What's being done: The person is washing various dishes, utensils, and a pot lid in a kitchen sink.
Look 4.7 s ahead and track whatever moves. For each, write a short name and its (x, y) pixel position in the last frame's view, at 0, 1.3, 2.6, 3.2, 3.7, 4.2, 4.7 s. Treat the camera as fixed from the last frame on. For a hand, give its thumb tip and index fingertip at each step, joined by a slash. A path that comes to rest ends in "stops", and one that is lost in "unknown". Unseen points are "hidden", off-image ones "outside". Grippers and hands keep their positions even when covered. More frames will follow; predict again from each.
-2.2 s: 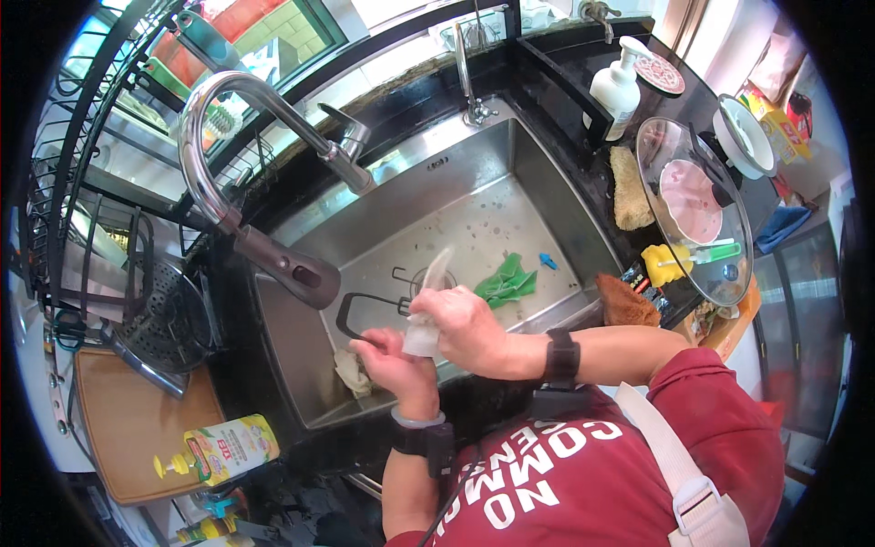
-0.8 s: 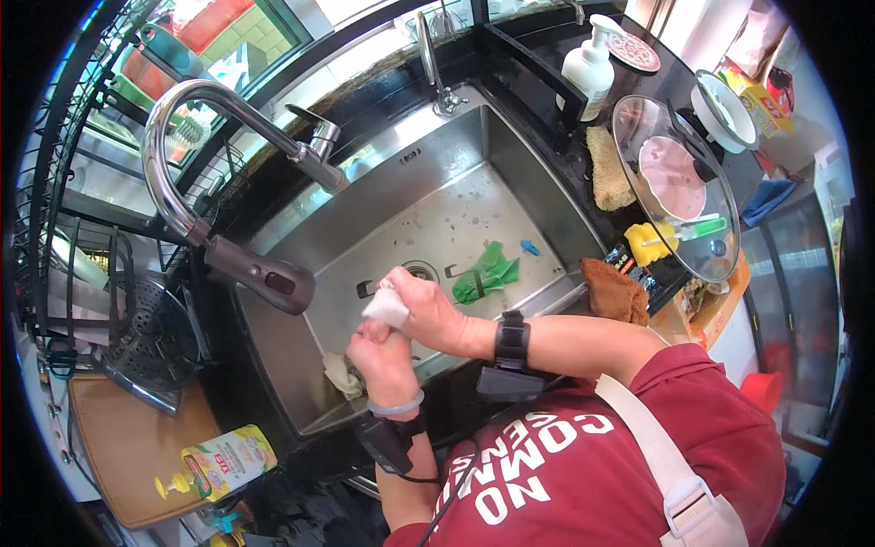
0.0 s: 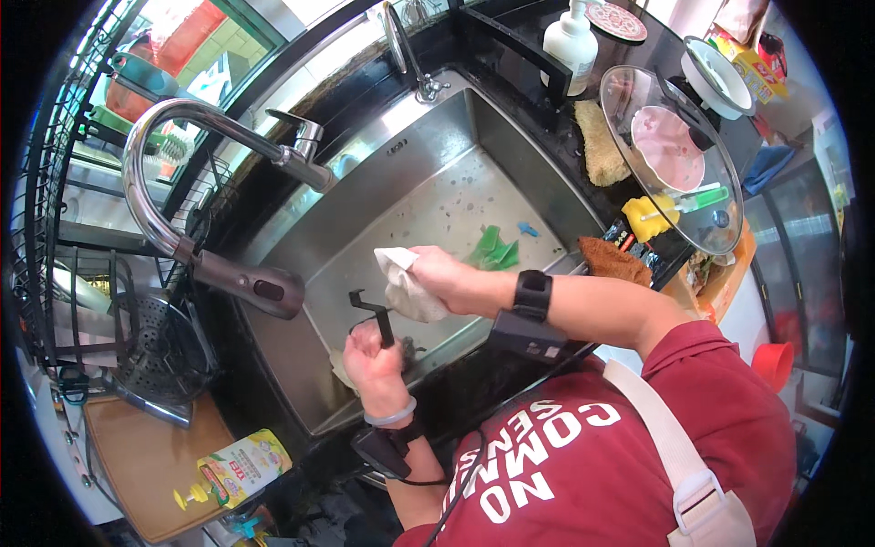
black U-shaped metal rack frame: (380, 321) (423, 292) (394, 235) (401, 291) (376, 280) (372, 269) (354, 249)
white dishcloth: (406, 287) (451, 235) (445, 306) (394, 281) (375, 254) (370, 241) (408, 261)
left hand: (354, 327)/(356, 339) (346, 330)/(351, 346) (396, 301)/(411, 294) (390, 294)/(404, 291) (366, 294)/(391, 290) (355, 295)/(384, 295) (336, 303)/(367, 302)
right hand: (390, 260)/(386, 276) (457, 224)/(431, 208) (435, 309)/(444, 312) (411, 278)/(398, 268) (386, 267)/(375, 258) (377, 261)/(363, 227) (407, 242)/(419, 229)

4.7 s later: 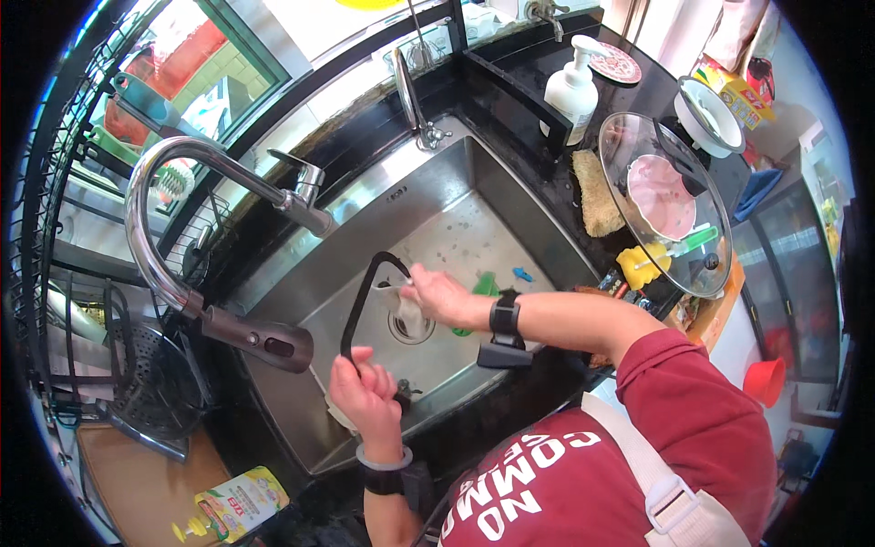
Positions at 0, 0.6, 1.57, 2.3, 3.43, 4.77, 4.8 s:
black U-shaped metal rack frame: (358, 301) (348, 323) (363, 334) (391, 316) (380, 373) (391, 353) (373, 356)
white dishcloth: (407, 309) (500, 268) stops
left hand: (341, 354)/(371, 353) (336, 327)/(364, 327) (363, 352)/(374, 348) (336, 369)/(326, 354) (344, 341)/(342, 337) (415, 345)/(403, 347) (399, 342)/(388, 343)
right hand: (406, 289)/(418, 277) (450, 254)/(432, 231) (354, 319)/(380, 339) (376, 353)/(371, 348) (397, 370)/(397, 362) (457, 304)/(441, 286) (438, 287)/(421, 265)

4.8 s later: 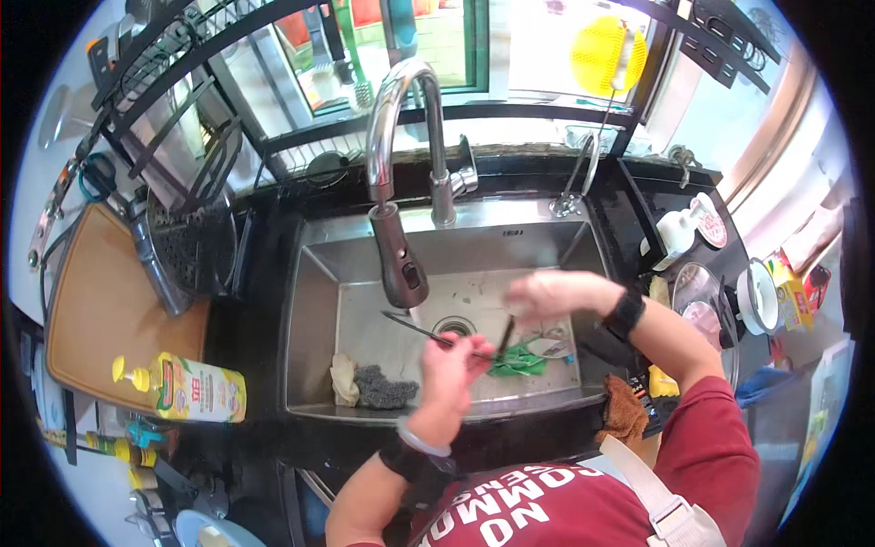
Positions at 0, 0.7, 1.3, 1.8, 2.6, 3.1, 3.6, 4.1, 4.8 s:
black U-shaped metal rack frame: (440, 339) (438, 348) (459, 326) (558, 273) (673, 210) (678, 170) (669, 177) stops
white pump bottle: (673, 234) (673, 234) (673, 234) (688, 230) (703, 225) stops
glass pot lid: (703, 309) (703, 309) (703, 309) (703, 309) (703, 309) (703, 309) (703, 309) (703, 309) (707, 336)
left hand: (471, 339)/(459, 336) (440, 345)/(431, 340) (464, 352)/(464, 340) (514, 296)/(527, 284) (573, 266)/(593, 218) (526, 324)/(528, 289) (518, 342)/(521, 311) (530, 364)/(534, 333) (540, 394)/(544, 365)
right hand: (517, 317)/(509, 294) (450, 179)/(462, 176) (671, 207)/(679, 197) (709, 204)/(709, 196) (683, 226)/(680, 227) (682, 181)/(679, 188) (665, 199)/(674, 200) (704, 235)/(711, 230) (727, 322)/(734, 300)

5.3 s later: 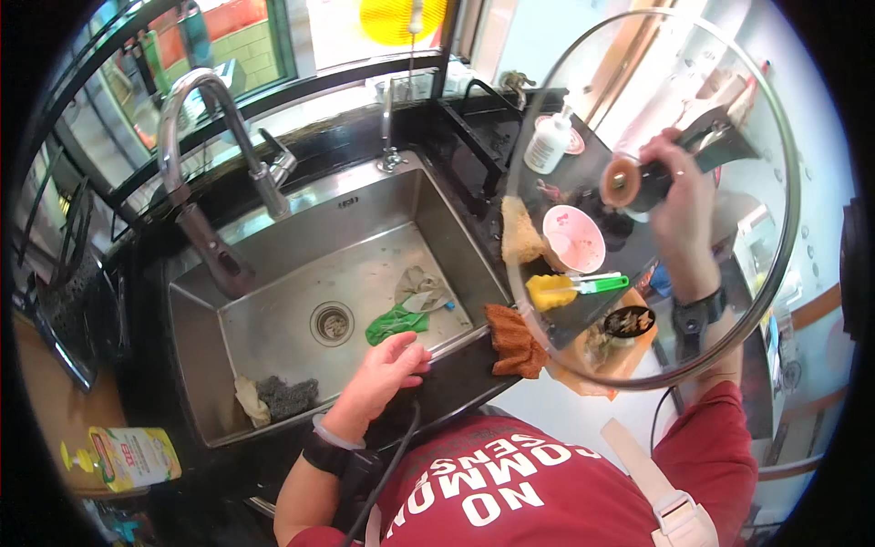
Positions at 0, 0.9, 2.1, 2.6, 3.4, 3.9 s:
glass pot lid: (652, 198) (263, 383) (277, 389) (274, 368) (305, 353) (299, 360)
left hand: (414, 343)/(416, 340) (268, 427)/(246, 416) (263, 414)/(248, 403) (254, 399)/(241, 395) (271, 453)/(269, 446) outside
right hand: (651, 154)/(652, 146) (295, 339)/(300, 331) (95, 419)/(71, 414) (341, 408)/(306, 382) (370, 333)/(366, 331) (356, 347)/(351, 347)

